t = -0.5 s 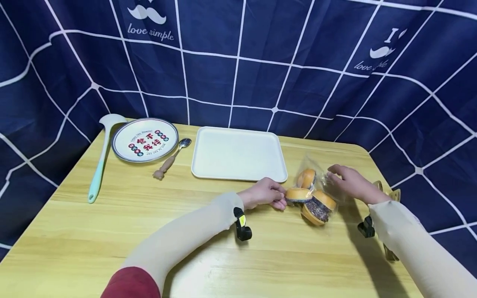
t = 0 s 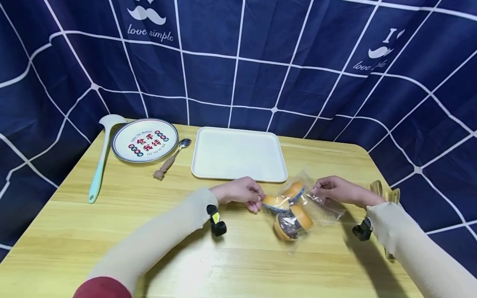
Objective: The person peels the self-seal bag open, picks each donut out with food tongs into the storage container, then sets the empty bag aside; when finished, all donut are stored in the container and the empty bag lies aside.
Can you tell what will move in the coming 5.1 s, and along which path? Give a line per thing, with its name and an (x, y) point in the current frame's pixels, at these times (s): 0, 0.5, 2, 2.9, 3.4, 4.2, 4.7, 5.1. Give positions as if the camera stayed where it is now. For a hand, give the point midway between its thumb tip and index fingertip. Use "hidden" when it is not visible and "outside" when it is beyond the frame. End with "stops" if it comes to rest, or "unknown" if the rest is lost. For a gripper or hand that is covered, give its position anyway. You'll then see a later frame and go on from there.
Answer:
clear self-seal plastic bag: (300, 210) (251, 212) (224, 210) stops
blue frosted donut: (294, 193) (256, 196) (230, 192) stops
chocolate sprinkled donut: (302, 217) (250, 219) (217, 215) stops
blue frosted donut: (275, 204) (232, 198) (207, 192) (205, 194) stops
chocolate sprinkled donut: (287, 226) (231, 221) (197, 215) stops
left hand: (269, 202) (228, 189) (246, 182) (241, 181) stops
right hand: (322, 196) (288, 208) (260, 178) (269, 180) (268, 182) (272, 195) (273, 193) (266, 204)

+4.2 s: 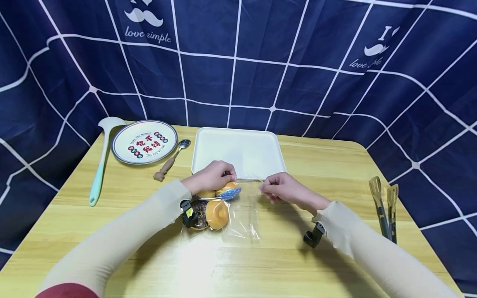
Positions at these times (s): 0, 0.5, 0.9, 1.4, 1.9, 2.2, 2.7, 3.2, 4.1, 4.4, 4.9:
left hand: (241, 180) (241, 181) (240, 182) (236, 181) (237, 184) (232, 187) (232, 184) stops
right hand: (272, 194) (273, 191) (267, 203) (274, 204) (272, 205) (270, 209) (277, 212) (278, 211) (279, 220) (282, 216) (282, 229)

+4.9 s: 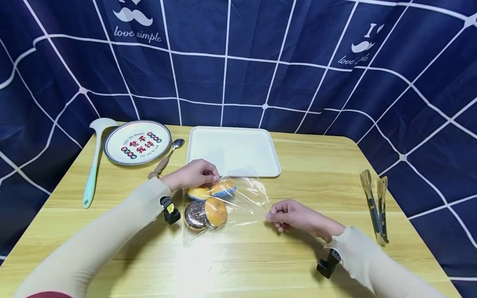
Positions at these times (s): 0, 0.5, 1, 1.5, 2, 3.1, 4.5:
left hand: (223, 182) (208, 176) (204, 179) (205, 179) (201, 179) stops
right hand: (277, 224) (276, 202) (259, 204) (265, 206) (267, 207) (269, 207) (375, 193)

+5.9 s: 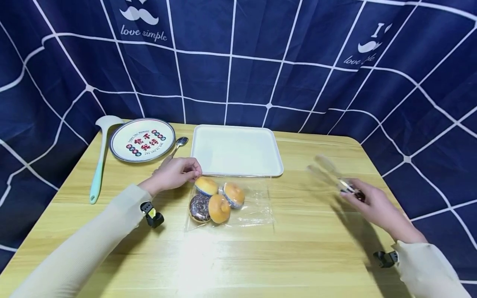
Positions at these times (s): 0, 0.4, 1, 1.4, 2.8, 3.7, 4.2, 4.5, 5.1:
metal food tongs: (341, 181) (299, 202) (266, 201) (264, 197) (315, 178) (250, 150) (243, 150) (245, 151) (258, 150)
blue frosted donut: (233, 195) (233, 195) (233, 195) (233, 191) (277, 153) (221, 133) (213, 134) stops
right hand: (352, 190) (312, 206) (283, 204) (281, 202) (322, 184) (256, 152) (246, 152) (248, 152) (262, 150)

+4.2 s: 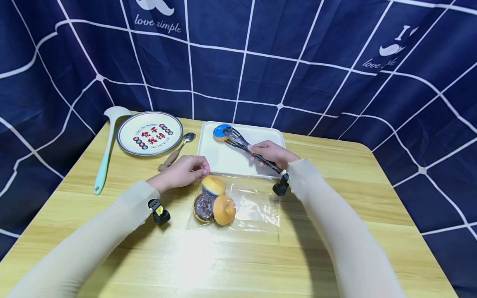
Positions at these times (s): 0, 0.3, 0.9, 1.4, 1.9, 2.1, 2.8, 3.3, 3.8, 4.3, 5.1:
metal food tongs: (253, 151) (255, 152) (268, 150) (305, 161) (329, 200) (327, 208) (294, 207) (270, 205) (265, 212) (268, 213) (269, 212)
right hand: (255, 152) (257, 153) (272, 152) (313, 169) (341, 209) (337, 215) (303, 215) (280, 211) (274, 220) (279, 222) (280, 221)

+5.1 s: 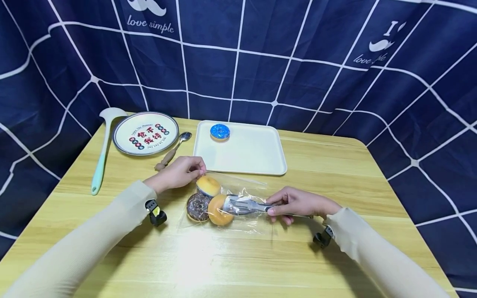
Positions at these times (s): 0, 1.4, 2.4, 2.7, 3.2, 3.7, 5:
metal food tongs: (265, 208) (328, 185) (281, 140) (280, 142) (279, 146) (280, 149) (295, 161)
chocolate sprinkled donut: (221, 210) (283, 168) (259, 130) (258, 132) (257, 136) (255, 138) (253, 138)
right hand: (275, 217) (337, 193) (293, 147) (293, 147) (292, 150) (290, 153) (305, 166)

